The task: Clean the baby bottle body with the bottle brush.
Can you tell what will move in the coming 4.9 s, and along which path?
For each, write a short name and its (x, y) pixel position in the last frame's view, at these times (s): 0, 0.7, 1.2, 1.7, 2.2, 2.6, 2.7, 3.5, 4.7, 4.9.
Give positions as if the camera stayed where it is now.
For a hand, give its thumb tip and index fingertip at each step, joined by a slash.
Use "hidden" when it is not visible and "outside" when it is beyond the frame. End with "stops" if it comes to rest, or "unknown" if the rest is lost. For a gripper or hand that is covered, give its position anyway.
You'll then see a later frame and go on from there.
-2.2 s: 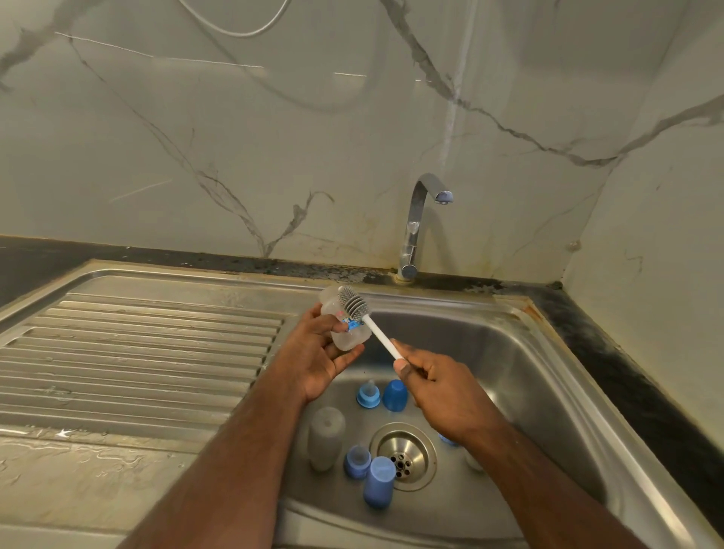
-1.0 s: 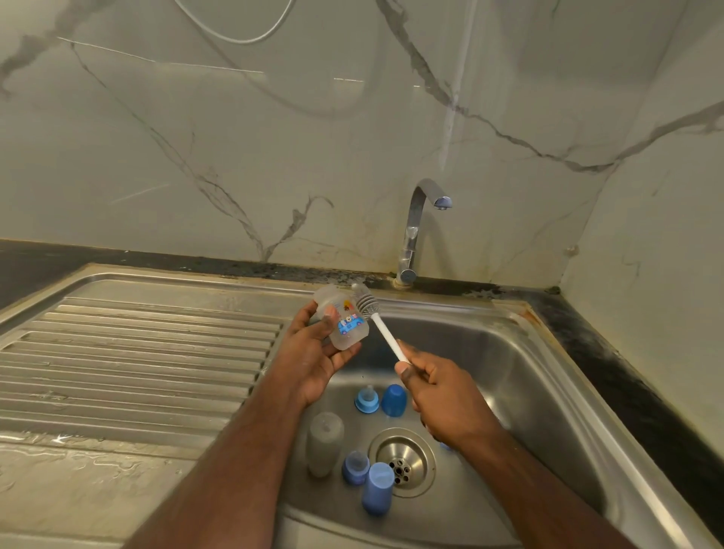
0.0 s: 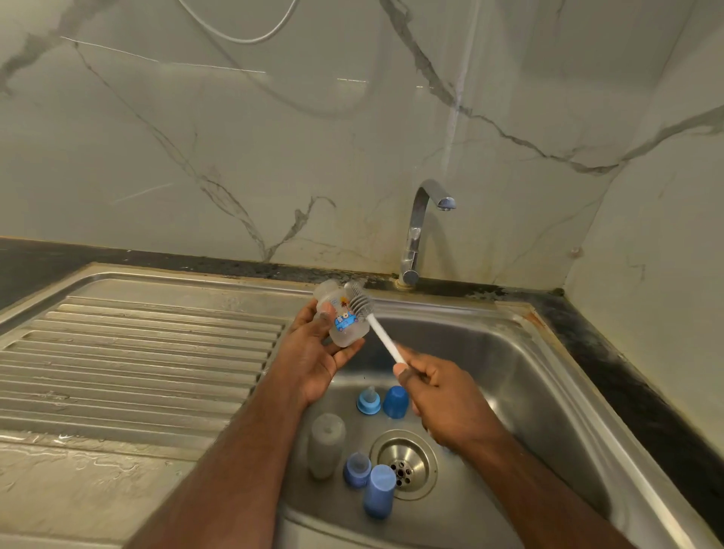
clear baby bottle with blue print: (342, 314) (342, 317) (353, 318) (358, 331) (356, 342) (355, 338) (356, 335) (344, 323) (334, 318) (329, 313)
white and grey bottle brush: (386, 340) (388, 337) (403, 337) (405, 327) (389, 341) (394, 337) (405, 331) (394, 352) (396, 335) (403, 338)
left hand: (332, 309)/(335, 301) (329, 309)/(336, 306) (344, 315)/(341, 301) (354, 325)/(343, 301) (359, 330)/(346, 303) (364, 335)/(354, 315) (364, 340)/(352, 316) (336, 315)/(341, 304) (350, 319)/(325, 299) (342, 312)/(321, 301)
right hand: (400, 362)/(391, 338) (400, 360)/(395, 335) (411, 355)/(407, 333) (414, 348)/(412, 321) (403, 356)/(399, 327) (408, 355)/(404, 328) (415, 350)/(412, 325) (408, 371)/(399, 357) (408, 355)/(404, 330) (412, 354)/(409, 329)

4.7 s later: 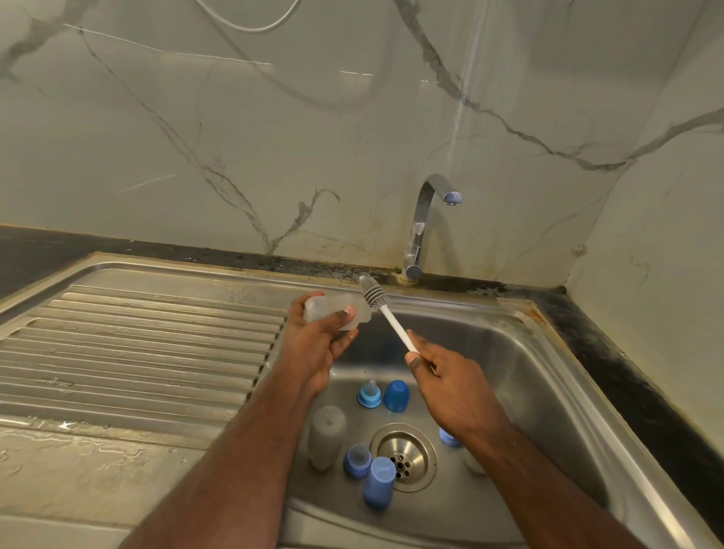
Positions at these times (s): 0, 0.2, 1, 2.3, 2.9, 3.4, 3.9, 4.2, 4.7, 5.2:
clear baby bottle with blue print: (337, 311) (332, 306) (349, 313) (349, 318) (359, 321) (369, 323) (358, 319) (355, 318) (347, 315) (357, 318)
white and grey bottle brush: (399, 329) (406, 332) (406, 326) (399, 334) (409, 337) (427, 338) (406, 341) (404, 339) (402, 338) (412, 339)
left hand: (353, 312)/(328, 293) (345, 305)/(324, 294) (368, 329)/(344, 295) (364, 326)/(352, 300) (372, 339)/(363, 305) (376, 333)/(365, 307) (369, 341)/(361, 306) (365, 341)/(357, 305) (361, 324)/(347, 296) (366, 334)/(354, 298)
right hand: (411, 349)/(407, 324) (415, 348)/(412, 324) (418, 345)/(416, 320) (415, 353)/(409, 328) (423, 353)/(416, 332) (437, 350)/(432, 331) (417, 354)/(412, 332) (418, 354)/(411, 331) (415, 353)/(409, 331) (421, 352)/(417, 331)

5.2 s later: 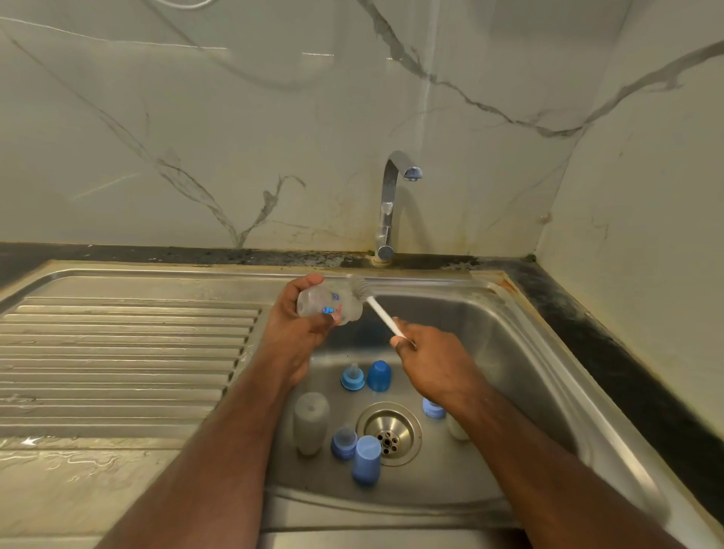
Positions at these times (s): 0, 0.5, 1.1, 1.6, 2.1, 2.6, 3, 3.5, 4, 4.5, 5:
clear baby bottle with blue print: (329, 302) (328, 304) (324, 309) (331, 309) (330, 312) (329, 303) (325, 297) (322, 288) (323, 292) (327, 296) (320, 291)
white and grey bottle brush: (386, 318) (370, 319) (364, 317) (374, 313) (374, 315) (384, 314) (381, 312) (387, 310) (379, 321) (374, 305) (377, 322)
left hand: (340, 318)/(325, 283) (341, 320)/(321, 283) (341, 321)/(320, 287) (346, 328)/(325, 286) (349, 322)/(327, 287) (344, 311)/(325, 281) (334, 303)/(317, 278) (317, 292)/(302, 277) (320, 288)/(316, 278) (324, 292)/(325, 277) (315, 284)/(318, 277)
right hand: (395, 330)/(391, 310) (383, 333)/(377, 311) (386, 330)/(376, 308) (391, 325)/(386, 303) (390, 328)/(383, 307) (395, 331)/(387, 317) (396, 332)/(384, 322) (399, 327)/(390, 316) (392, 330)/(385, 312) (390, 323)/(382, 310) (388, 334)/(379, 319)

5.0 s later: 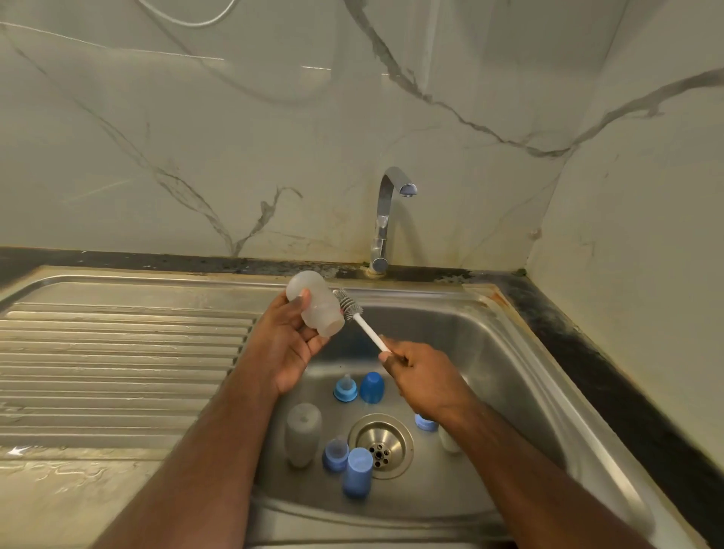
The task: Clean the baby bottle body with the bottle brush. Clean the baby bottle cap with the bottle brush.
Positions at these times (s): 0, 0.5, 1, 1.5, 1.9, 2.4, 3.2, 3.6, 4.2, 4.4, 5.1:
clear baby bottle with blue print: (316, 302) (284, 302) (322, 306) (321, 309) (318, 314) (322, 319) (333, 361) (323, 370) (320, 378) stops
white and grey bottle brush: (371, 334) (358, 346) (356, 330) (357, 335) (364, 353) (379, 356) (408, 377) (406, 378) (408, 378) (412, 375) (425, 369)
left hand: (311, 295)/(313, 288) (282, 292)/(277, 292) (323, 299)/(305, 291) (326, 305)/(310, 290) (322, 308)/(305, 293) (314, 306)/(301, 295) (333, 381)/(328, 338) (319, 390)/(318, 345) (315, 394)/(313, 346) (316, 392)/(316, 343) (373, 372)/(370, 356)
right hand: (381, 346)/(373, 331) (380, 358)/(366, 341) (376, 358)/(360, 312) (374, 357)/(359, 317) (380, 365)/(363, 347) (402, 372)/(384, 351) (427, 389)/(412, 378) (424, 388)/(410, 381) (428, 389)/(412, 382) (433, 388)/(418, 384) (444, 397)/(437, 392)

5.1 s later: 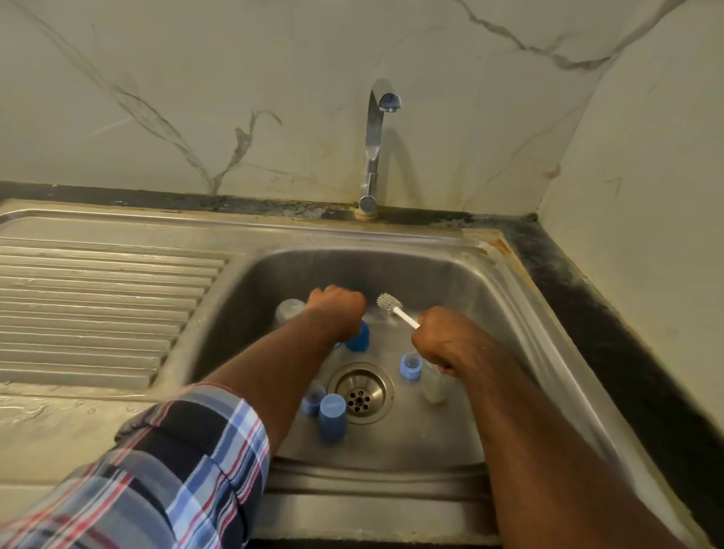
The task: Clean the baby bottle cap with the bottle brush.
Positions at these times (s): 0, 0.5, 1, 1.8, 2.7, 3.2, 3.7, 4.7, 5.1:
white and grey bottle brush: (407, 318) (405, 318) (386, 272) (340, 286) (330, 299) (329, 296) (331, 297) (333, 299) (325, 299)
bright blue bottle cap: (359, 337) (363, 344) (345, 275) (305, 266) (307, 264) (307, 262) (307, 261) (312, 262) (306, 256)
left hand: (355, 320)/(355, 304) (362, 330)/(371, 315) (343, 251)/(345, 253) (293, 251)/(296, 251) (297, 252)/(303, 239) (295, 251)/(303, 240) (294, 250)/(302, 241) (297, 251)/(305, 242) (285, 248)/(301, 238)
right hand: (425, 348)/(419, 342) (416, 343)/(422, 336) (398, 289)/(391, 299) (369, 304)/(350, 273) (347, 312)/(332, 287) (347, 309)/(333, 283) (345, 310)/(333, 282) (346, 312)/(333, 283) (336, 311)/(321, 287)

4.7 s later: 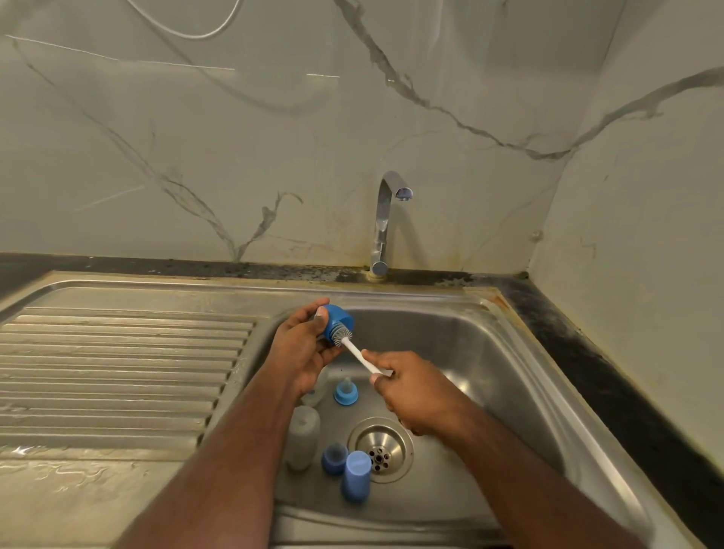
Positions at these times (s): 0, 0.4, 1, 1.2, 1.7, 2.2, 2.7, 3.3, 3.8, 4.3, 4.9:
white and grey bottle brush: (361, 357) (355, 357) (359, 346) (358, 336) (357, 345) (358, 357) (354, 356) (358, 353) (360, 354) (359, 353) (363, 348)
right hand: (374, 368)/(360, 342) (366, 368)/(351, 346) (374, 361)/(360, 333) (387, 364)/(367, 325) (381, 369)/(362, 335) (370, 374)/(356, 344) (370, 371)/(356, 342) (374, 368)/(361, 341) (373, 365)/(359, 339) (373, 366)/(357, 339) (378, 361)/(363, 334)

